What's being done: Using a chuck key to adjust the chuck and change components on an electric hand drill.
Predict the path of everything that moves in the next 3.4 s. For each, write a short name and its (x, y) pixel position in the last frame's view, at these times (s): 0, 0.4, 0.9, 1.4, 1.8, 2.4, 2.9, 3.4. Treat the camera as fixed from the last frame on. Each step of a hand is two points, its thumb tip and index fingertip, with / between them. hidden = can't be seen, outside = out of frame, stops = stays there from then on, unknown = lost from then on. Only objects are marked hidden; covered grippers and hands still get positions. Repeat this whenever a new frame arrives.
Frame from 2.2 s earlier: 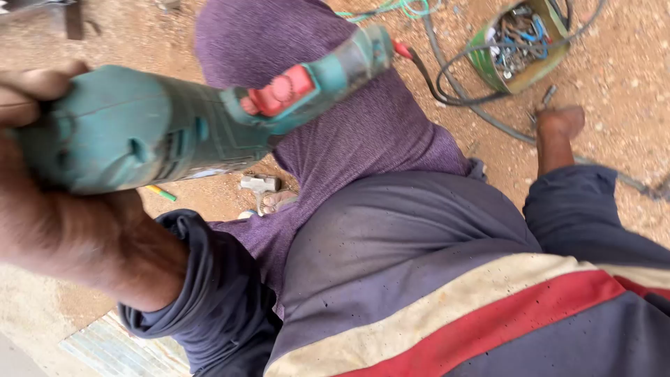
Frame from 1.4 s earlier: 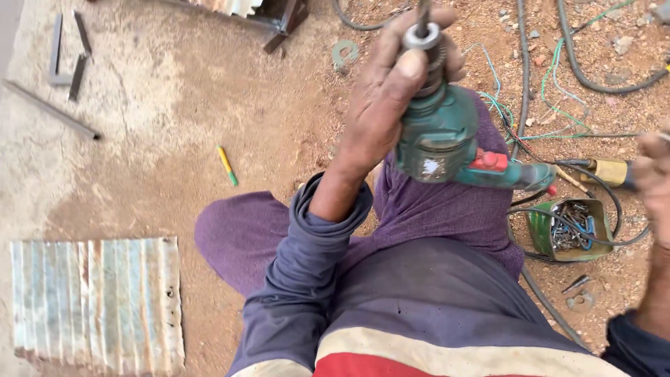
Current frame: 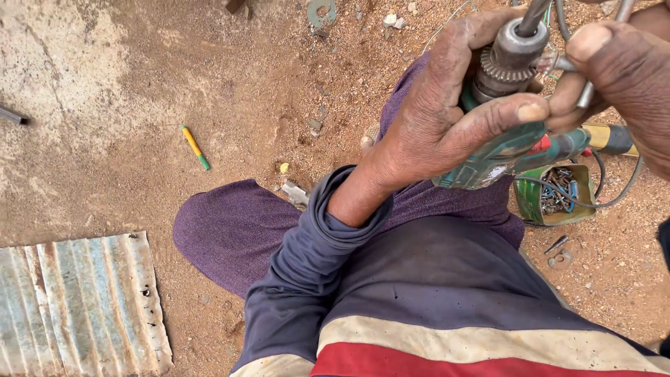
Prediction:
teal electric hand drill: (497, 147) (504, 149) (495, 152) (493, 154) (502, 182) (504, 181) (512, 179) (499, 179)
T-shaped metal chuck key: (586, 65) (604, 25) (591, 42) (562, 73) (536, 100) (541, 97) (562, 95) (515, 99)
steel twist drill bit: (534, 15) hidden hidden hidden (510, 59) (509, 65) (522, 68) (488, 74)
left hand: (533, 121)/(512, 32) (577, 58)/(543, 2) (540, 34)/(530, 37) (501, 58)/(514, 55) (502, 89)/(514, 84) (502, 92)/(519, 86) (517, 96)/(523, 83) (487, 96)/(495, 86)
right hand: (596, 43)/(573, 84) (593, 31)/(580, 74) (566, 12)/(566, 55) unknown

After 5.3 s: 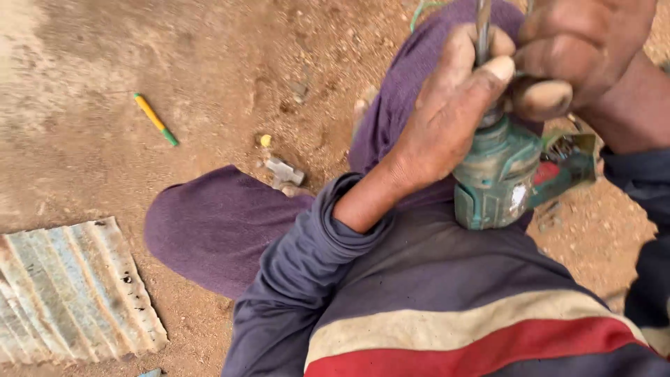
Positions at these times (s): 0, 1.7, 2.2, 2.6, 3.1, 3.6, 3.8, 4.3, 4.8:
teal electric hand drill: (497, 173) (499, 170) (500, 162) (506, 141) outside (664, 155) (644, 156) (653, 153) outside
T-shaped metal chuck key: hidden (552, 103) (567, 69) (534, 39) hidden hidden hidden hidden hidden
steel twist drill bit: (483, 27) (493, 18) hidden hidden hidden (611, 195) (600, 190) hidden hidden
hex socket driver bit: (558, 201) (558, 201) (558, 201) (558, 201) (558, 201) (558, 201) (558, 201) (558, 201) (604, 209)
left hand: (505, 68)/(505, 63) (528, 76)/(520, 60) (544, 86)/(531, 69) (512, 50)/(498, 37) outside outside (669, 61)/(659, 56) outside/(661, 54) outside/(651, 60)
right hand: (654, 66)/(641, 84) outside/(492, 6) unknown

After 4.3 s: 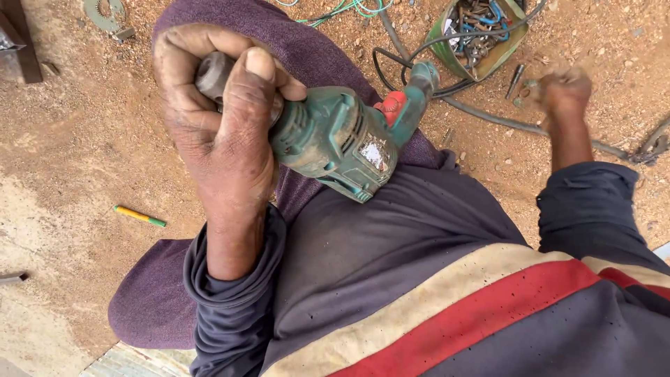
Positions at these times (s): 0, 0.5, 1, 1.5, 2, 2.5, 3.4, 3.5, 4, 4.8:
teal electric hand drill: (337, 141) (326, 149) (277, 221) (274, 257) (252, 235) (251, 231) (211, 218) (211, 208) (209, 215) (218, 235)
T-shaped metal chuck key: hidden hidden outside (235, 143) (182, 185) (167, 168) (384, 37) (399, 35) (324, 131) (148, 189)
hex socket driver bit: (515, 81) (557, 62) outside (281, 214) (251, 248) (220, 216) (48, 162) (58, 160) (60, 167) (109, 142)
left hand: (255, 58)/(243, 66) (250, 106)/(232, 85) (258, 198)/(229, 151) (257, 243)/(239, 190) (256, 254)/(237, 198) (280, 253)/(240, 203) (84, 207)/(96, 170) (78, 200)/(91, 162) (101, 204)/(100, 163) (118, 205)/(153, 150)
right hand: (543, 77)/(550, 68) (548, 71)/(556, 77) outside (226, 180)/(221, 191) (228, 251)/(231, 226) (244, 257)/(205, 207) (375, 58)/outside (377, 49)/(378, 23) (303, 141)/(297, 122) (175, 172)/(142, 211)

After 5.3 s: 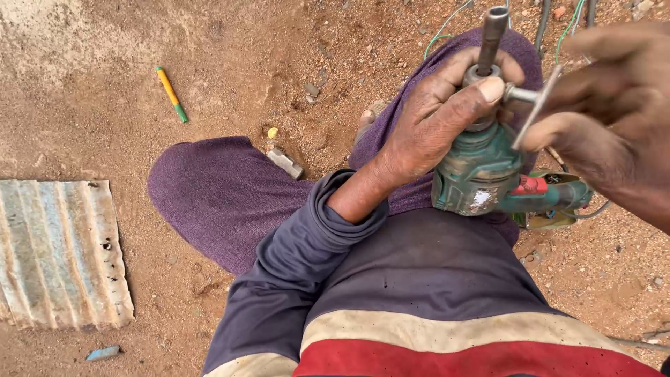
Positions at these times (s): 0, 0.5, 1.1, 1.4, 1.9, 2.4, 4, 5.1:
teal electric hand drill: (479, 171) (487, 172) (485, 170) (480, 166) (489, 169) (493, 165) (465, 166) (476, 161)
T-shaped metal chuck key: (536, 101) (543, 103) (542, 106) (539, 95) (552, 98) (542, 99) (553, 90) (540, 83)
hex socket driver bit: (491, 40) (509, 49) (503, 53) (492, 41) (510, 41) (507, 45) (483, 54) hidden
left hand: (492, 90)/(510, 86) (499, 95)/(522, 94) (503, 96)/(518, 100) (492, 80)/(508, 88) (509, 81)/(526, 87) (479, 71)/(529, 79) (475, 76)/(507, 80) (478, 61)/(510, 63)
right hand: (537, 126)/(574, 51) (554, 107)/(553, 91) (529, 132)/(535, 109) (549, 72)/(532, 123) (574, 76)/(568, 130) (543, 122)/(550, 80) (563, 73)/(559, 92) (559, 70)/(539, 98)

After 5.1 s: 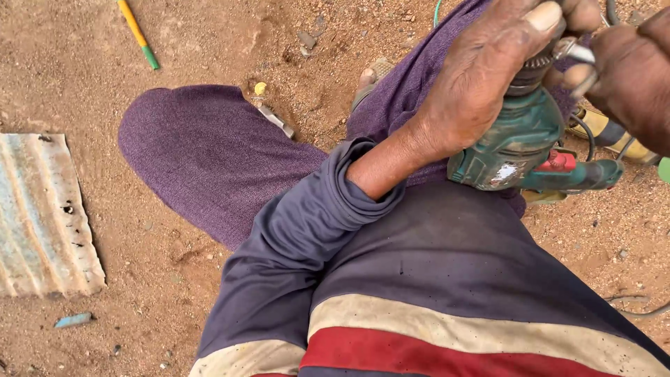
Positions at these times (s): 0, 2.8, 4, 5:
teal electric hand drill: (510, 141) (490, 130) (527, 151) (497, 156)
T-shaped metal chuck key: (583, 57) (617, 36) (593, 125) hidden
hex socket driver bit: hidden hidden (581, 56) (548, 35)
left hand: (535, 19)/(572, 24) outside/(565, 34) (523, 80)/(571, 71) (494, 48)/(548, 78)
right hand: (612, 41)/(576, 74) (648, 38)/(607, 104) outside/(653, 110) unknown

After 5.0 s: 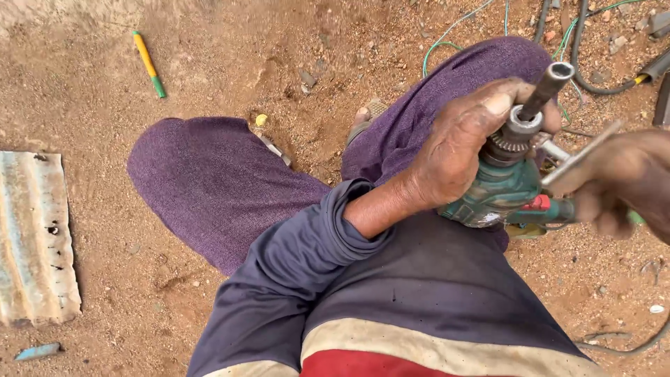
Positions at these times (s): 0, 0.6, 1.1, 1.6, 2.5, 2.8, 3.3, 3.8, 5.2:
teal electric hand drill: (497, 191) (505, 182) (491, 178) (487, 177) (501, 178) (501, 172) (518, 175) (515, 177) (523, 171)
T-shaped metal chuck key: hidden (558, 144) (546, 126) (531, 105) (545, 111) (625, 156) (594, 117) (568, 119) (570, 123)
hex socket driver bit: (545, 90) (557, 58) (539, 50) (530, 45) (565, 41) (546, 36) (565, 49) (561, 55) (556, 57)
left hand: (498, 97)/(543, 126) (524, 88)/(555, 101) (510, 79)/(539, 103) (506, 72)/(536, 82) (522, 71)/(566, 73) (522, 70)/(557, 76) (542, 86)/(540, 92) (541, 93)/(535, 103) (529, 98)/(566, 88)

